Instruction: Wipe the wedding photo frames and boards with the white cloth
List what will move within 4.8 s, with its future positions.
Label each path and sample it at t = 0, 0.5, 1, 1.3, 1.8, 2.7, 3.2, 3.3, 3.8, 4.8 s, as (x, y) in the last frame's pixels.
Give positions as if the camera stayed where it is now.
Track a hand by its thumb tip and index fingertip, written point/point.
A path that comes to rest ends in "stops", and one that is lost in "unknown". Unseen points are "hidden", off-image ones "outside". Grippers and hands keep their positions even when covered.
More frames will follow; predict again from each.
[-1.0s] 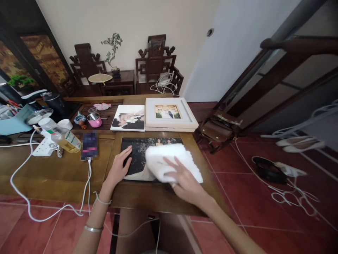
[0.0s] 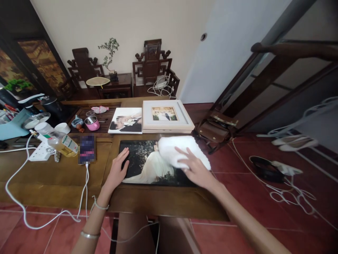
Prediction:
white folded cloth: (182, 152) (173, 145) (187, 180) (180, 162) (184, 166) (177, 167) (167, 144) (164, 141) (168, 181) (162, 159)
right hand: (187, 169)/(175, 165) (177, 160)/(165, 157) (194, 204)/(180, 203) (188, 181)/(176, 179) (189, 187)/(178, 184) (181, 190)/(168, 186) (165, 158)/(155, 153) (162, 152)/(153, 146) (177, 209)/(159, 204) (163, 177)/(151, 173)

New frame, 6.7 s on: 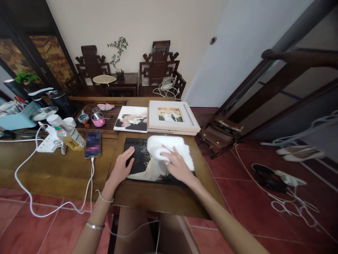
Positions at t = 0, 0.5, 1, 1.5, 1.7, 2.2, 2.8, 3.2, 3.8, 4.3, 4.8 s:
white folded cloth: (170, 151) (159, 142) (187, 181) (180, 141) (182, 149) (182, 164) (183, 177) (170, 147) (170, 185) (162, 141) (169, 165)
right hand: (165, 160)/(156, 157) (157, 149)/(151, 146) (196, 203)/(187, 205) (178, 150)/(171, 147) (181, 162)/(173, 159) (187, 183)/(177, 181) (188, 199)/(177, 198) (170, 161)/(161, 157) (175, 212)/(161, 208) (155, 152)/(148, 146) (168, 185)/(157, 181)

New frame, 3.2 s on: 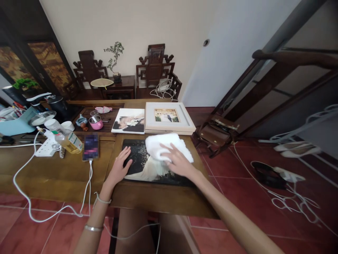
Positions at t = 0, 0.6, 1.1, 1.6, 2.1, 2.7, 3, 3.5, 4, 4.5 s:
white folded cloth: (167, 147) (167, 185) (159, 142) (166, 165) (145, 164) (150, 143) (147, 143) (183, 161) (176, 143) (183, 181)
left hand: (132, 160)/(133, 149) (132, 160)/(133, 149) (131, 159)/(133, 149) (131, 159)/(133, 150) (123, 154)/(127, 146) (131, 159)/(134, 151) (131, 160)/(133, 152) (134, 162)/(134, 152) stops
right hand: (167, 161)/(159, 158) (173, 212)/(159, 209) (152, 153)/(146, 148) (166, 185)/(155, 181) (143, 187)/(133, 185) (146, 150)/(138, 148) (144, 152)/(136, 150) (185, 179)/(176, 179) (174, 155)/(167, 153) (187, 204)/(178, 204)

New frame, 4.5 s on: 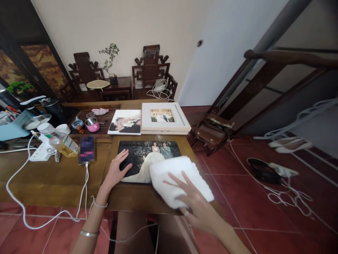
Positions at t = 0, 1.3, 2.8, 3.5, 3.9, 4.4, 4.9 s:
white folded cloth: (180, 181) (171, 164) (161, 177) (153, 155) (161, 159) (141, 169) (165, 157)
left hand: (131, 164)/(131, 152) (131, 165)/(131, 153) (125, 160)/(128, 150) (125, 160)/(128, 151) (125, 160)/(129, 151) (120, 157)/(122, 146) (127, 161)/(130, 152)
right hand: (184, 204)/(175, 204) (173, 183)/(163, 181) (164, 199)/(153, 197) (151, 173)/(142, 170) (160, 181)/(151, 178) (139, 193)/(131, 191) (161, 168)/(153, 165)

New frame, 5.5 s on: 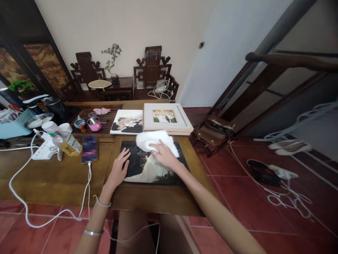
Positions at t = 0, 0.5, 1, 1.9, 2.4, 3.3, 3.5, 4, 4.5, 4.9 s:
white folded cloth: (156, 143) (175, 166) (176, 143) (176, 147) (183, 170) (177, 157) (182, 184) (167, 140) (175, 186) (163, 148)
right hand: (151, 150)/(146, 147) (178, 187)/(169, 186) (174, 153)/(167, 152) (178, 160)/(173, 162) (184, 190)/(176, 190) (178, 172)/(170, 171) (186, 206)/(177, 206) (162, 149)/(156, 148) (177, 212)/(166, 210) (159, 158)/(152, 155)

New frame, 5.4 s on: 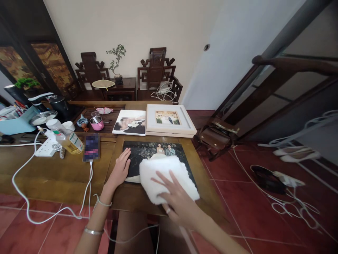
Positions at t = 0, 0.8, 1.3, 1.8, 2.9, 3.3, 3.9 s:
white folded cloth: (167, 179) (159, 158) (158, 155) (155, 168) (165, 180) (148, 145) (181, 145)
right hand: (167, 202)/(155, 198) (154, 173)/(147, 169) (155, 170)/(148, 166) (150, 187)/(141, 182) (169, 203)/(159, 203) (143, 153)/(137, 150) (176, 151)/(170, 151)

